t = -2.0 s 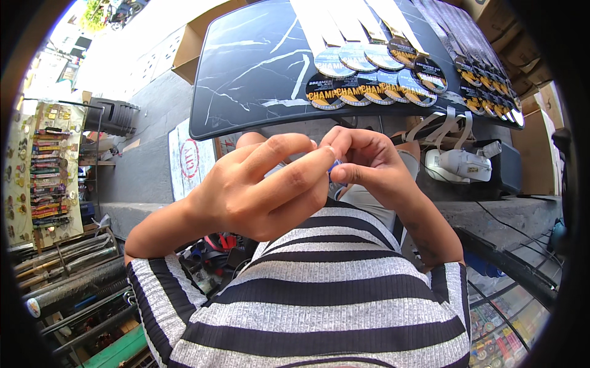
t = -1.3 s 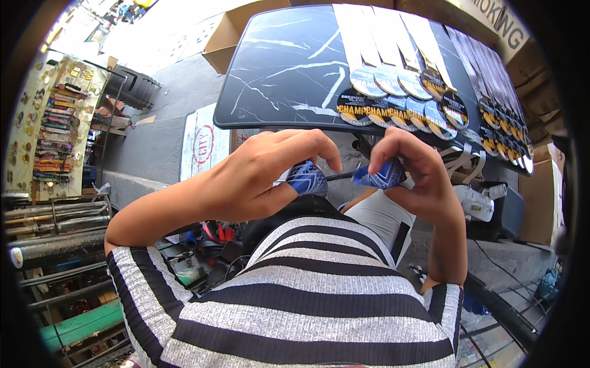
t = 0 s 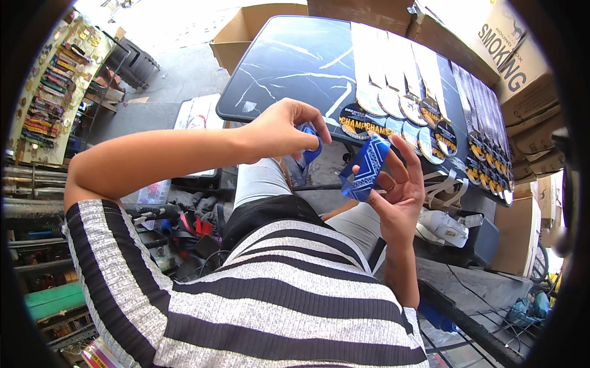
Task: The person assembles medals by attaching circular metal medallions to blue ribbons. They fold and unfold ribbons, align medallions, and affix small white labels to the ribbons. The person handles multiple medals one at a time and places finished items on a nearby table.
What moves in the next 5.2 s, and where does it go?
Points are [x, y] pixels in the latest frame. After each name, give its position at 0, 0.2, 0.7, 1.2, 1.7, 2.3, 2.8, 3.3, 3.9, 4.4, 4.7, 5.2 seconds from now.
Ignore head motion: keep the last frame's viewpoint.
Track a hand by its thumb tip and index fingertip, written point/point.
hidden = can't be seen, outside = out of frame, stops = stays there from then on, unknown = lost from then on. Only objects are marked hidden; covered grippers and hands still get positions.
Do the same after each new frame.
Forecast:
bunch of medals with blue ribbons: [312, 155] [312, 159] [342, 173] [334, 163] [326, 168] [332, 159] [350, 152] [298, 130] [338, 98] [383, 92] [379, 98] [361, 99]
left hand: [312, 146]/[321, 145] [307, 153]/[319, 149] [333, 159]/[345, 135] [340, 155]/[348, 122] [328, 190]/[363, 146] [330, 176]/[314, 149] [353, 93]/[322, 100] unknown
right hand: [363, 188]/[393, 137] [357, 190]/[386, 138] [335, 196]/[375, 148] [324, 182]/[356, 140] [335, 196]/[344, 139] [347, 167]/[345, 134] [367, 149]/[372, 93] [319, 198]/[332, 180] [310, 176]/[330, 146] [322, 178]/[332, 153] [342, 172]/[344, 159] [326, 168]/[333, 150]

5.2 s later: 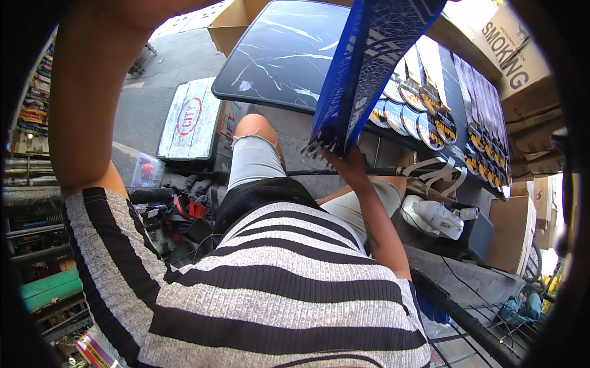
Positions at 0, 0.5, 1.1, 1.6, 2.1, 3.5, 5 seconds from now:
bunch of medals with blue ribbons: [361, 78] [334, 96] [364, 153] [337, 164] [335, 166] [332, 131] [266, 187]
left hand: outside [412, 40]/[371, 38] [358, 170]/[350, 152] [321, 171]/[328, 151] [321, 173]/[337, 153] [341, 161]/[344, 135] [279, 219]/[320, 156]
right hand: [322, 151]/[330, 133] [304, 158]/[311, 147] [337, 176]/[348, 144] [345, 181]/[351, 160] [354, 189]/[355, 161] [348, 152]/[358, 112] [298, 196]/[297, 167]

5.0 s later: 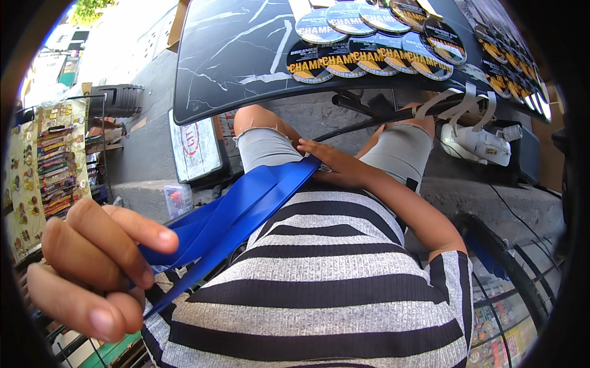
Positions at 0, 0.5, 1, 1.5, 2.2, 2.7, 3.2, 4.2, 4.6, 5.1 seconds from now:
bunch of medals with blue ribbons: [242, 210] [244, 182] [271, 132] [307, 112] [297, 151] [308, 174] [317, 173] [321, 178] [303, 164] [293, 154]
strip of white tape: [432, 102] [432, 102] [432, 102] [432, 102] [432, 102] [432, 102] [432, 102] [432, 102] [433, 102] [416, 132]
left hand: [152, 328]/[109, 323] [206, 247]/[185, 272] [241, 139]/[224, 87] [286, 131]/[283, 95] [297, 162]/[294, 122] [312, 167]/[315, 169] [318, 172]/[319, 179] [317, 185]/[318, 196] [304, 162]/[310, 173] [287, 133]/[310, 158]
right hand: [311, 177]/[301, 147] [303, 172]/[288, 142] [280, 167]/[262, 148] [296, 141]/[285, 102] [314, 143]/[314, 144] [334, 162]/[330, 159] [343, 161]/[340, 161] [342, 173]/[335, 159] [438, 123]/[436, 110] [415, 139]/[416, 135]

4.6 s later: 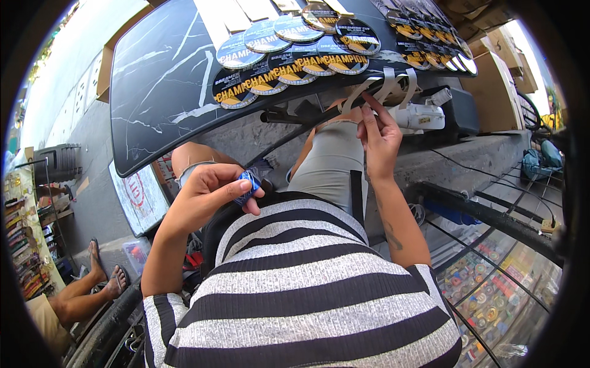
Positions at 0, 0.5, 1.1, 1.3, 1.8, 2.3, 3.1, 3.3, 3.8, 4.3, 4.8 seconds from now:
bunch of medals with blue ribbons: [249, 185] [237, 179] [237, 198] [239, 196] [250, 189] [227, 209] [213, 200] [211, 198] [209, 198] [209, 187] [207, 187]
strip of white tape: [355, 95] [342, 128] [226, 192] [231, 193] [242, 201] [215, 235] [181, 242] [180, 244] [184, 246] [186, 231] [175, 206]
left hand: [249, 183]/[257, 192] [227, 160]/[254, 178] [213, 158]/[263, 184] [233, 162]/[264, 185] [252, 183]/[266, 188] [239, 205]/[250, 207] [206, 206]/[194, 163] [205, 205]/[191, 165] [212, 205]/[202, 200] [216, 191]/[210, 178] [228, 202]/[211, 180]
right hand: [364, 111]/[360, 101] [346, 133]/[345, 129] [261, 179]/[268, 181] [261, 180]/[268, 182] [261, 187]/[276, 187] [233, 183]/[214, 163] [234, 199]/[197, 194] [238, 196]/[201, 186] [238, 196]/[209, 186] [228, 180]/[229, 171] [226, 180]/[236, 165]

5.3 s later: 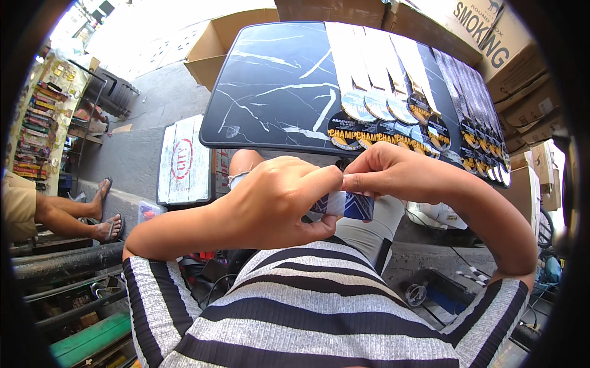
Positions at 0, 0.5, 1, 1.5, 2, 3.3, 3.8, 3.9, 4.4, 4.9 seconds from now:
bunch of medals with blue ribbons: [343, 205] [338, 220] [330, 206] [346, 206] [362, 207] [340, 196] [315, 211] [307, 214] [291, 197] [286, 185]
strip of white tape: [336, 203] [332, 216] [336, 186] [347, 178] [360, 176] [368, 196] [353, 209] [351, 214] [292, 201] [295, 183]
left hand: [328, 216]/[331, 192] [322, 233]/[334, 198] [335, 219]/[328, 167] [349, 212]/[335, 161] [365, 215]/[355, 217] [344, 178]/[359, 182] [359, 193]/[355, 199] [357, 197]/[350, 202] [296, 218]/[291, 202] [287, 202]/[293, 168]
right hand: [340, 186]/[344, 204] [338, 191]/[343, 214] [342, 184]/[346, 195] [355, 184]/[358, 196] [368, 189]/[370, 193] [379, 217]/[378, 203] [379, 220]/[372, 185] [382, 197]/[354, 147] [311, 192]/[301, 188] [314, 183]/[307, 188]

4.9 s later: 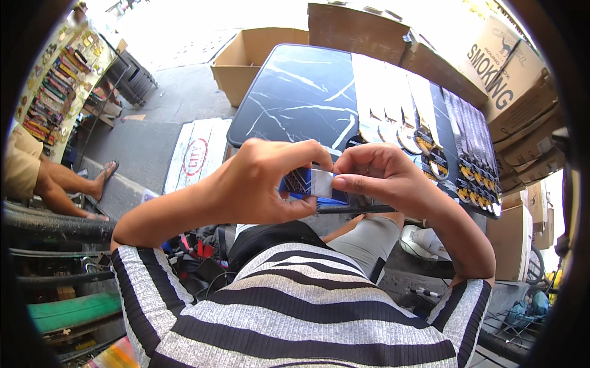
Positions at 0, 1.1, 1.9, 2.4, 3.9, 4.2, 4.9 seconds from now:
bunch of medals with blue ribbons: [313, 184] [331, 225] [330, 209] [357, 208] [358, 189] [389, 179] [333, 112]
strip of white tape: [321, 183] [334, 218] [342, 209] hidden [369, 128] hidden hidden
left hand: [309, 200]/[321, 171] [331, 242]/[353, 195] [337, 225]/[346, 183] [341, 223]/[354, 219] [291, 224]/[304, 125] [293, 237]/[310, 164] [329, 220]/[330, 202]
right hand: [340, 183]/[330, 189] [341, 223]/[334, 228] [344, 220]/[346, 215] [357, 211]/[355, 213] [376, 120]/[332, 103] [455, 14]/outside unknown

